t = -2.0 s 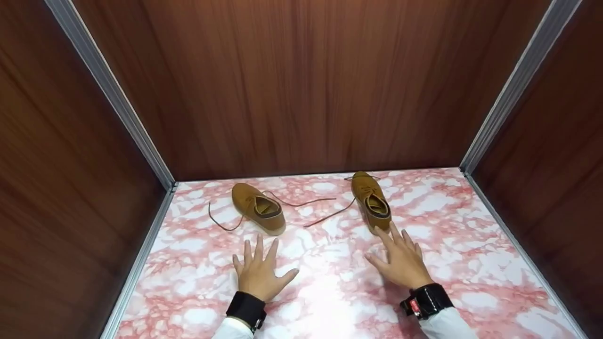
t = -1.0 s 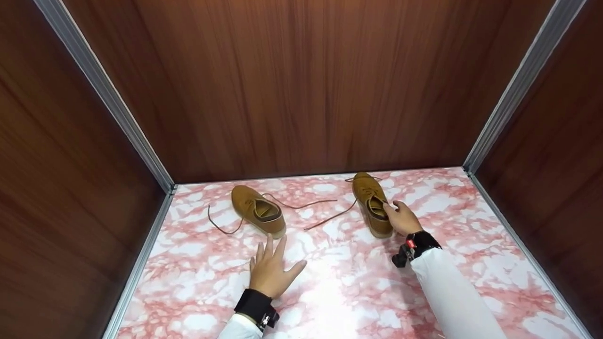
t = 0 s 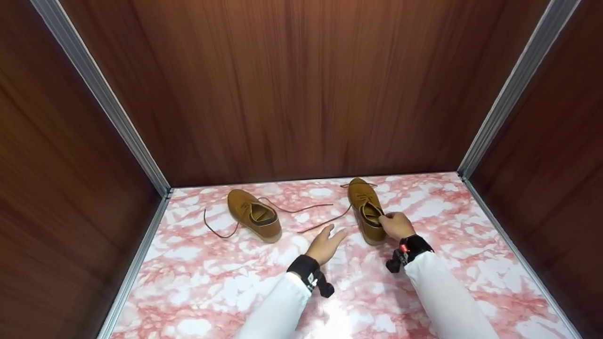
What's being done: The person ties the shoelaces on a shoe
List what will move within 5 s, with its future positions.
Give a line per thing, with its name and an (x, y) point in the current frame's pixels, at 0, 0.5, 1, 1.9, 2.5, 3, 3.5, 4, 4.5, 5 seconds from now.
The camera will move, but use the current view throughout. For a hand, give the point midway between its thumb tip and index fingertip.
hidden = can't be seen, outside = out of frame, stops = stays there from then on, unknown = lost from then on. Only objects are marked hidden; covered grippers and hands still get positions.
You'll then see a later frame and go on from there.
tan suede lace-up shoe: (367, 210) (362, 223) (354, 239) (329, 266) stops
left hand: (343, 224) (353, 228) (355, 238) (325, 267) (322, 260) (321, 250) (319, 250) (320, 252) (317, 255) (316, 249)
right hand: (385, 216) (380, 227) (368, 245) (343, 274) (338, 255) (330, 240) (333, 245) (338, 241) (343, 233) (351, 228)

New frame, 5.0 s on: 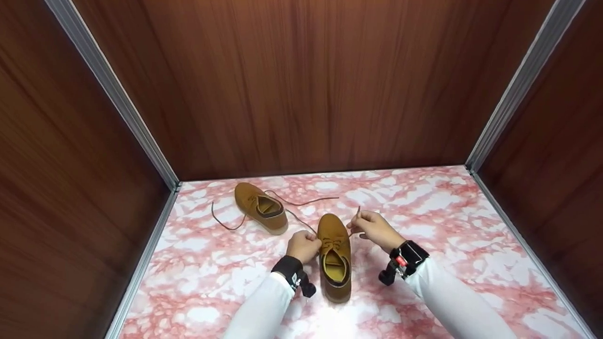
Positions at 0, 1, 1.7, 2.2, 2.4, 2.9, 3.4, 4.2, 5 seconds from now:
left hand: (322, 240) (334, 205) (335, 227) (339, 232) (343, 235) (347, 238) (344, 237) (343, 234) (340, 226)
right hand: (356, 219) (371, 211) (379, 212) (361, 199) (344, 198) (372, 203) (377, 220) (357, 239) (364, 240)

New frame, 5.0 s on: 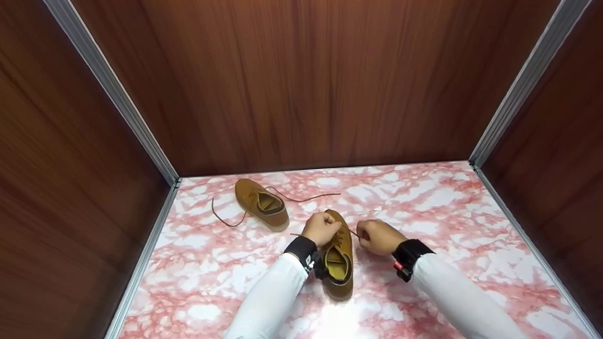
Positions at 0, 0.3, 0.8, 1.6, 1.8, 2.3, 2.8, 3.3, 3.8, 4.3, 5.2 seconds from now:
left hand: (342, 223) (342, 223) (342, 220) (339, 217) (335, 221) (333, 221) (335, 221) (334, 220) (331, 222) (331, 224) (330, 230)
right hand: (366, 237) (370, 236) (373, 234) (372, 235) (372, 235) (367, 227) (358, 220) (349, 217) (343, 231) (346, 232) (351, 223)

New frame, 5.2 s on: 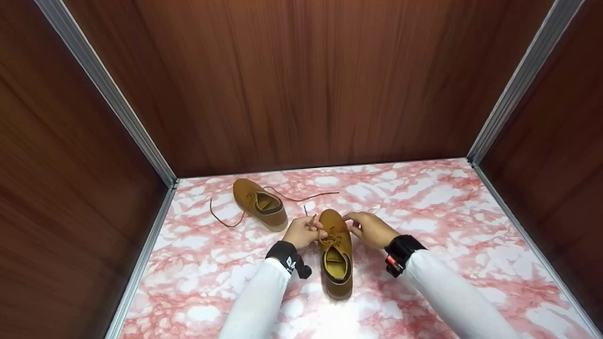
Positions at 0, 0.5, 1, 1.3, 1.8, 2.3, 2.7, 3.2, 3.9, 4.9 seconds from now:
left hand: (329, 229) (329, 231) (329, 233) (329, 233) (328, 233) (329, 234) (328, 233) (326, 224) (324, 213) (317, 212)
right hand: (349, 222) (339, 221) (338, 224) (337, 227) (344, 225) (358, 208) (359, 202) (353, 206) (360, 206) (368, 205)

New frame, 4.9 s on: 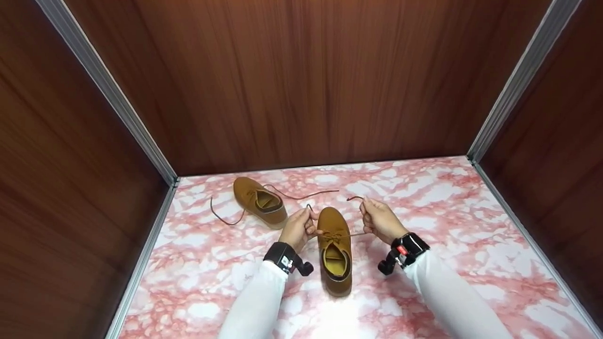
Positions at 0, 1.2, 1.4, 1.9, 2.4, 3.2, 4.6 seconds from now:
left hand: (317, 209) (309, 221) (311, 221) (316, 223) (314, 240) (314, 234) (318, 235)
right hand: (367, 202) (373, 216) (369, 220) (362, 222) (366, 217) (372, 212) (332, 194)

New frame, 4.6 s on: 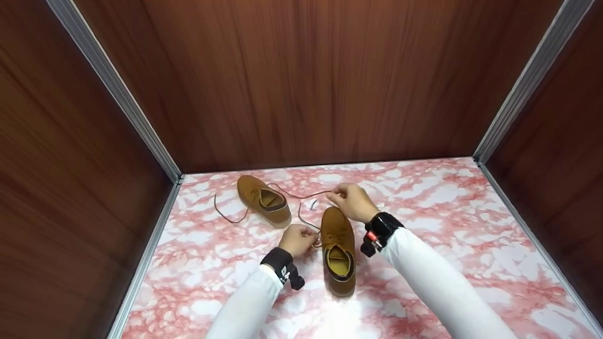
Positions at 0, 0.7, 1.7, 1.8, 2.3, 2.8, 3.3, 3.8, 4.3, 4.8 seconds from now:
left hand: (322, 234) (323, 232) (318, 227) (313, 227) (310, 226) (310, 227) (314, 234) (313, 231) (312, 235) (321, 243)
right hand: (337, 193) (340, 227) (336, 239) (337, 238) (337, 236) (340, 237) (340, 234) (341, 230) (345, 227) (348, 228)

